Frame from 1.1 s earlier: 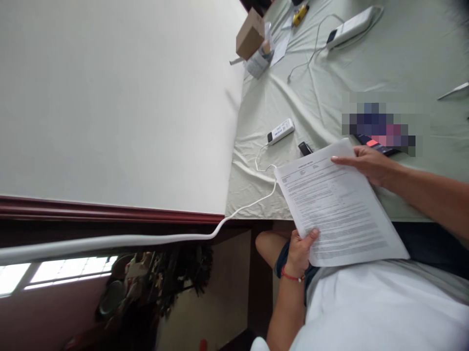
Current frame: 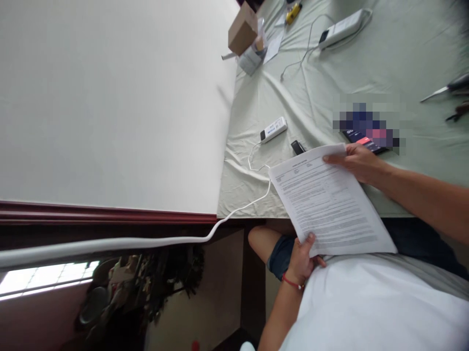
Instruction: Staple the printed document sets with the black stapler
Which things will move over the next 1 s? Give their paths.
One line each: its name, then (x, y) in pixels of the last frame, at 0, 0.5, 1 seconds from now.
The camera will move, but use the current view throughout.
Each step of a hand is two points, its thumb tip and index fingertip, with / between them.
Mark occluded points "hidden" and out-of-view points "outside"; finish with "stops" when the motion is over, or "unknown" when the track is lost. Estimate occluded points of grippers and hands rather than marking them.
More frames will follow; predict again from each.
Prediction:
left hand: (315, 233)/(319, 231) (311, 237)/(314, 235) (310, 235)/(310, 233)
right hand: (320, 160)/(323, 161) (329, 148)/(327, 141) (324, 156)/(324, 161)

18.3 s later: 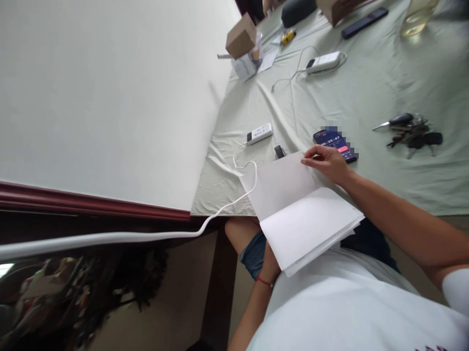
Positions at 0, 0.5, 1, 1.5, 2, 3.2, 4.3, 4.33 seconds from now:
printed document set: (300, 210) (299, 210) (288, 211) (298, 210) (297, 207) (303, 208) (313, 211) (313, 211)
right hand: (300, 162)/(307, 160) (304, 174)/(308, 172) (301, 165)/(301, 170) (305, 154)/(306, 156) (304, 152)/(306, 149) (305, 187)/(307, 187) (280, 162)/(288, 169) (282, 163)/(289, 169)

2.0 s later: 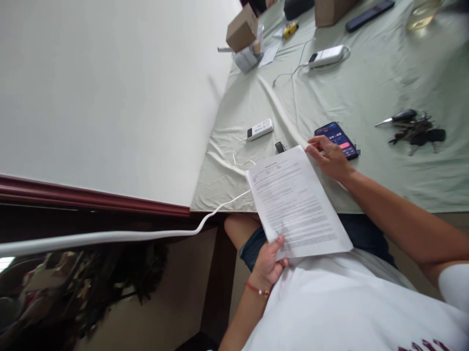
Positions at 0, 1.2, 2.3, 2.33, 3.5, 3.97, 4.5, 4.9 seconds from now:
printed document set: (297, 204) (303, 204) (312, 207) (313, 207) (320, 205) (321, 202) stops
left hand: (286, 234)/(285, 232) (273, 201)/(278, 197) (286, 194)/(290, 190) (287, 194)/(291, 190) (286, 169)/(281, 174) stops
right hand: (305, 148)/(307, 145) (305, 183)/(307, 184) (281, 158)/(289, 165) (282, 159)/(290, 166) (298, 158)/(301, 162) (299, 156)/(301, 161) (291, 159)/(292, 163) (291, 152)/(291, 155)

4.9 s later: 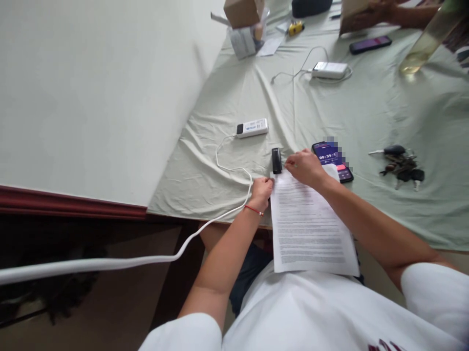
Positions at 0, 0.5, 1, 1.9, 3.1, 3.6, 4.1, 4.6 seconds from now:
printed document set: (311, 220) (311, 219) (312, 223) (283, 227) (275, 219) (284, 224) (277, 232) (280, 229)
left hand: (275, 182)/(272, 187) (276, 181)/(272, 187) (275, 185)/(272, 190) (240, 197)/(236, 201) (264, 250)/(263, 246) (270, 255)/(268, 252) (264, 261)/(255, 266) (268, 262)/(260, 265)
right hand: (287, 163)/(286, 166) (290, 175)/(274, 171) (290, 178)/(275, 169) (285, 198)/(283, 194) (292, 174)/(291, 163) (298, 172)/(298, 172) (292, 182)/(290, 180) (291, 177)/(289, 167)

